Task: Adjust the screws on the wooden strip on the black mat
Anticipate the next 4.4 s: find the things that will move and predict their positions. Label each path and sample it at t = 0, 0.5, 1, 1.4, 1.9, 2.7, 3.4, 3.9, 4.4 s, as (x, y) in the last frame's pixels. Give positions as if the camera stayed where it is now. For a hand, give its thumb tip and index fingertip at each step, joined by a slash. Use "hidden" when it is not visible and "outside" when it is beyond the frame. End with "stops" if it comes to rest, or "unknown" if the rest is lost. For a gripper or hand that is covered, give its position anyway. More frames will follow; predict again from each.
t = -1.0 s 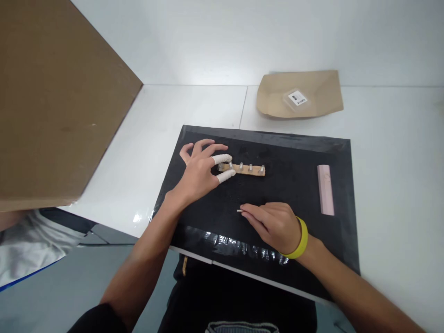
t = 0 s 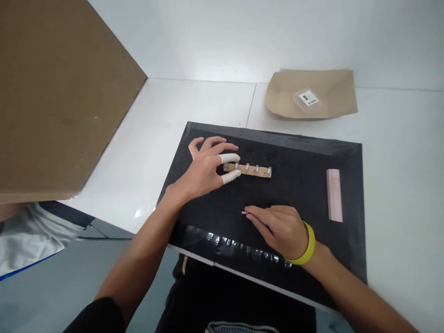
thin white stick tool: (244, 213) (244, 212) (246, 213) (245, 212) (237, 214) (237, 210) (239, 212) (236, 225) (234, 224)
left hand: (238, 171)/(238, 164) (234, 180)/(236, 154) (232, 186)/(236, 142) (222, 161)/(230, 149) (207, 145)/(223, 151) (199, 136)/(209, 124) (209, 149)/(221, 143) (252, 181)/(254, 158) (255, 176)/(257, 164)
right hand: (250, 215)/(246, 210) (250, 215)/(246, 210) (251, 216)/(247, 210) (250, 214)/(245, 209) (242, 215)/(238, 212) (240, 210)/(238, 207) (243, 215)/(239, 210) (240, 227)/(238, 226) (238, 225)/(239, 226)

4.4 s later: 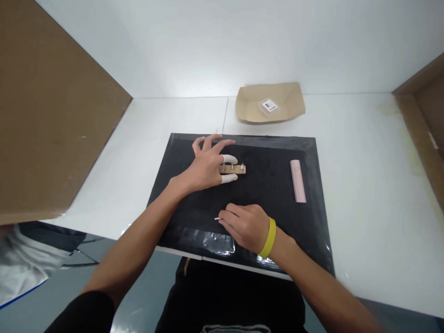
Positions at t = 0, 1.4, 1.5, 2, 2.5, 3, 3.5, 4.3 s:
wooden strip with metal pegs: (226, 169) (227, 183) (226, 184) stops
small metal screw peg: (232, 167) hidden hidden (195, 190) (190, 184) stops
thin white stick tool: (217, 218) (219, 220) (217, 219) (217, 220) (218, 219) (218, 219) (219, 226) (240, 209)
left hand: (233, 174)/(234, 164) (224, 177)/(227, 181) (227, 175)/(229, 179) (193, 188)/(195, 189) (189, 183)/(194, 181) (199, 186)/(204, 164) (202, 188)/(205, 142) (188, 167)/(190, 128)
right hand: (220, 219)/(223, 220) (220, 219)/(222, 220) (220, 218)/(222, 220) (221, 219)/(223, 222) (221, 219)/(223, 221) (221, 219)/(222, 221) (224, 227)/(222, 228) (243, 213)/(240, 209)

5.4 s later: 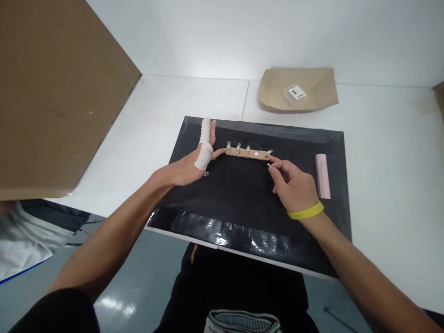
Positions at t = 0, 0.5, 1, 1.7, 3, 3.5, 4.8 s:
thin white stick tool: (268, 166) (269, 172) (224, 203) (223, 204) (221, 206) stops
left hand: (212, 144)/(218, 116) (235, 157)/(233, 97) (243, 156)/(259, 113) (249, 161)/(253, 150) (248, 152)/(244, 154) (246, 151)/(245, 155) (247, 157)/(247, 153)
right hand: (270, 169)/(269, 172) (273, 176)/(267, 173) (229, 200)/(231, 206) (229, 201)/(228, 207) (226, 205)/(227, 208) stops

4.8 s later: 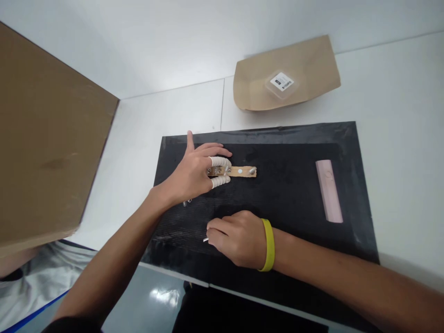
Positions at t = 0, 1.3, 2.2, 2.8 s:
thin white stick tool: (206, 240) (206, 239) (204, 250) (213, 220)
left hand: (230, 176)/(230, 171) (227, 178)/(232, 160) (184, 206)/(183, 195) (194, 202)/(195, 197)
right hand: (212, 238)/(213, 239) (212, 238)/(214, 239) (208, 249)/(208, 245) (215, 224)/(207, 220)

